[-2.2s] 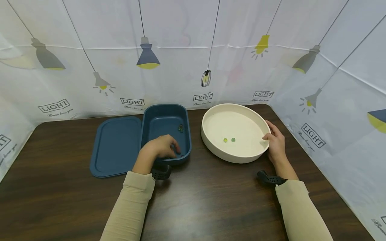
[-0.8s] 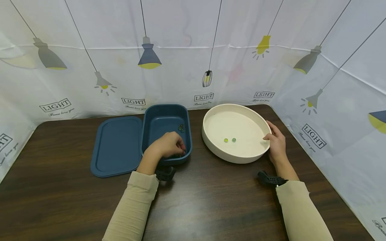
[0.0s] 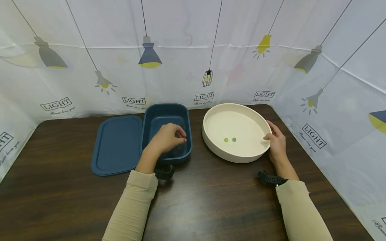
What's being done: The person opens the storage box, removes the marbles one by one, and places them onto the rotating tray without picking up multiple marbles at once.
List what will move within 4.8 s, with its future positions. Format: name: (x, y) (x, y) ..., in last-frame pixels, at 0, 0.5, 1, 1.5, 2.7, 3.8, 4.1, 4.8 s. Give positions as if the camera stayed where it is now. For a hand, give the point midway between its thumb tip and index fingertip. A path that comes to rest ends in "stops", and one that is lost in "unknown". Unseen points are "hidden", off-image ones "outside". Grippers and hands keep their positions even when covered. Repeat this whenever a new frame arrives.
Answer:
red-orange glass marble: (185, 140) (210, 128) (242, 128) (241, 128) (254, 150) stops
left hand: (191, 140) (212, 127) (239, 125) (240, 128) (228, 120) (185, 150) (189, 152) (195, 138)

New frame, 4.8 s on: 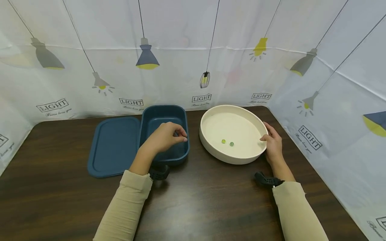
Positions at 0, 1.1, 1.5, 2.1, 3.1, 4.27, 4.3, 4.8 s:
blue-green glass marble: (186, 139) (236, 130) (232, 131) (239, 134) stops
left hand: (192, 139) (237, 128) (235, 131) (235, 125) (179, 143) (178, 157) (177, 157) (184, 156)

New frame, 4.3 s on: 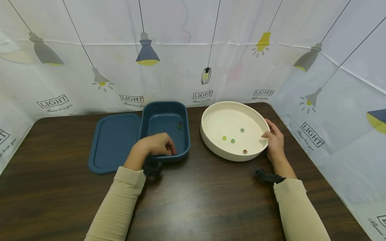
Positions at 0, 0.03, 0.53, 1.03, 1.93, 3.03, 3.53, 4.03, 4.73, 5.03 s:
pale green glass marble: hidden hidden hidden hidden (198, 126) (231, 128) (230, 131) stops
left hand: (178, 154) (178, 154) (185, 153) (188, 151) (204, 128) (235, 128) (234, 132) (234, 131) (225, 118) (198, 122)

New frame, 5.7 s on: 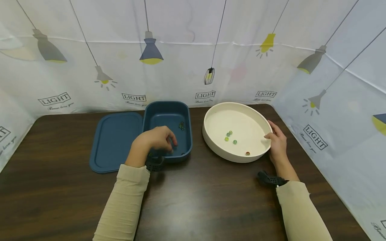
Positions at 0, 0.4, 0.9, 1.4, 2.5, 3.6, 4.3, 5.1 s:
brown glass marble: hidden hidden hidden (188, 140) (230, 126) (226, 134) stops
left hand: (179, 149) (181, 155) (191, 152) (194, 141) (232, 125) (233, 127) (192, 116) (187, 125)

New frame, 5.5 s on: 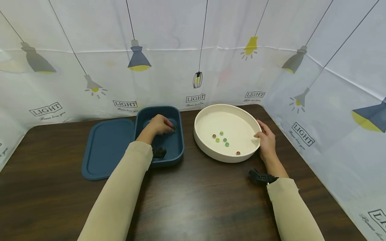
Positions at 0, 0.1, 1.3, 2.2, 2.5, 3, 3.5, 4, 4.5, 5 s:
olive green glass marble: (173, 128) (173, 128) (194, 116) (216, 127) (220, 127) (219, 131) stops
left hand: (178, 129) (178, 129) (199, 117) (220, 128) (224, 127) (223, 131) (225, 127) (204, 113) (178, 121) (179, 129)

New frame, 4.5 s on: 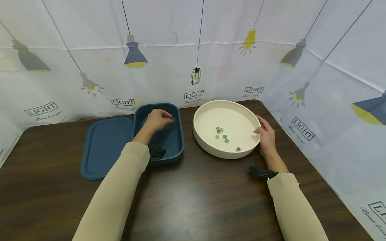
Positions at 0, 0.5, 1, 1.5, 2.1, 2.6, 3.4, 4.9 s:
dark glass marble: hidden (173, 127) (174, 126) (172, 126) (174, 121) (192, 116) (217, 126) (218, 128)
left hand: (177, 119) (178, 126) (178, 127) (178, 127) (180, 121) (196, 116) (221, 125) (222, 126)

